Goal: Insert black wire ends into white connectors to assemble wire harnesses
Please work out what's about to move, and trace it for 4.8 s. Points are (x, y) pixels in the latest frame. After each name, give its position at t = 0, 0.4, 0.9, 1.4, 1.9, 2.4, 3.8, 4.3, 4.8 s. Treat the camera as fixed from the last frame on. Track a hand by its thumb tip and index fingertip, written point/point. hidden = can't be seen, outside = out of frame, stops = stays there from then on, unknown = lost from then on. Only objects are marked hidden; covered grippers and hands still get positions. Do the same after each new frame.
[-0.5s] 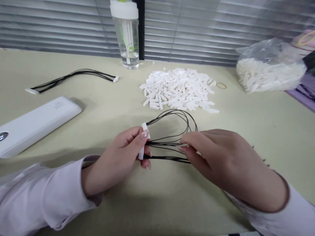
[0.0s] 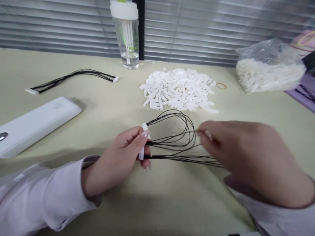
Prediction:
black wire harness with white connectors: (167, 141) (171, 147) (172, 151) (169, 157) (169, 162) (169, 144) (168, 146) (168, 149) (173, 162)
left hand: (149, 131)/(149, 144) (152, 137)/(149, 151) (154, 142)/(149, 157) (156, 149)/(153, 163) (159, 153)/(154, 169) (149, 134)/(149, 148) (145, 128)/(146, 140) (148, 130)/(148, 143) (152, 135)/(150, 150)

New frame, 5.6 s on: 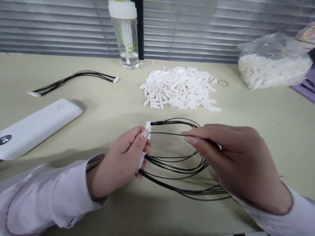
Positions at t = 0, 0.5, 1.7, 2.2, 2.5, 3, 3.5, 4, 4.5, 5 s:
black wire harness with white connectors: (172, 159) (171, 158) (172, 163) (174, 175) (174, 173) (173, 153) (165, 144) (167, 146) (172, 151) (169, 154)
left hand: (148, 131)/(147, 148) (146, 130)/(146, 147) (151, 134)/(149, 152) (161, 151)/(154, 165) (161, 148)/(155, 162) (148, 127)/(149, 140) (143, 124)/(145, 136) (146, 127)/(148, 137) (148, 130)/(149, 143) (148, 130)/(149, 143)
right hand: (189, 141)/(184, 140) (194, 149)/(190, 154) (183, 148)/(181, 154) (177, 156)/(169, 162) (176, 153)/(169, 159) (197, 130)/(195, 128) (180, 165)/(182, 173) (192, 149)/(196, 156) unknown

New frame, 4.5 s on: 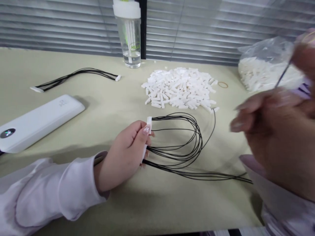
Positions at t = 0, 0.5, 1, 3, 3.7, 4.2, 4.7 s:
black wire harness with white connectors: (172, 148) (169, 150) (170, 151) (167, 140) (166, 141) (166, 144) (172, 148)
left hand: (149, 127)/(150, 140) (149, 127)/(150, 140) (150, 129)/(151, 142) (145, 120)/(148, 132) (148, 123)/(150, 134) (147, 123)/(150, 135) (149, 126)/(152, 138)

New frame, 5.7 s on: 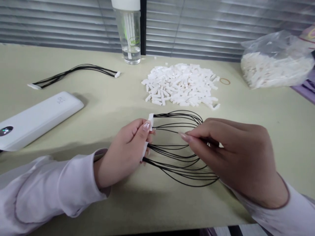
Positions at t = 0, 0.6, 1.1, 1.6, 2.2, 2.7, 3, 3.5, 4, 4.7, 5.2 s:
black wire harness with white connectors: (172, 148) (173, 154) (173, 147) (167, 138) (167, 137) (170, 139) (171, 142) (171, 148) (171, 153) (172, 156) (172, 156)
left hand: (151, 123)/(152, 138) (156, 127)/(153, 144) (152, 122)/(152, 135) (146, 117)/(148, 130) (149, 121)/(151, 133) (150, 121)/(151, 134) (150, 123)/(151, 136) (154, 125)/(153, 139) (157, 131)/(152, 146) (158, 136)/(153, 149) (158, 135)/(155, 148)
right hand: (191, 138)/(193, 143) (184, 140)/(179, 142) (187, 132)/(187, 129) (184, 165)/(195, 176) (165, 157)/(170, 168) (211, 131)/(217, 136) unknown

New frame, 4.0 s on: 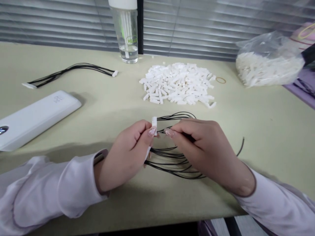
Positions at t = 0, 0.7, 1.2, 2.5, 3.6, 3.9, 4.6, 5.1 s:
black wire harness with white connectors: (169, 149) (170, 153) (170, 153) (164, 127) (158, 119) (160, 121) (161, 124) (166, 125)
left hand: (155, 128)/(150, 143) (157, 133)/(152, 146) (156, 132)/(153, 145) (136, 110)/(141, 122) (132, 104)/(137, 114) (134, 107)/(139, 116) (136, 110)/(142, 119) (139, 110)/(143, 122)
right hand: (172, 133)/(184, 147) (171, 135)/(186, 146) (172, 137)/(187, 148) (207, 144)/(219, 153) (177, 176)/(183, 187) (167, 160)/(178, 175) (154, 145)/(161, 161) (190, 136)/(194, 146)

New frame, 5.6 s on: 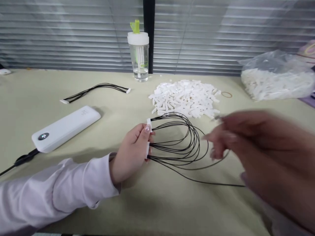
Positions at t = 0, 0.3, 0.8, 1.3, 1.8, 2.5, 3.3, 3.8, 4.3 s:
black wire harness with white connectors: (173, 143) (174, 157) (174, 159) (175, 160) (174, 163) (164, 133) (166, 135) (166, 136) (179, 151)
left hand: (151, 126)/(153, 137) (156, 136)/(156, 149) (157, 136)/(155, 150) (160, 137)/(157, 152) (162, 138)/(158, 152) (147, 119)/(149, 129) (148, 121)/(151, 131) (148, 121)/(151, 131) (157, 138)/(155, 149)

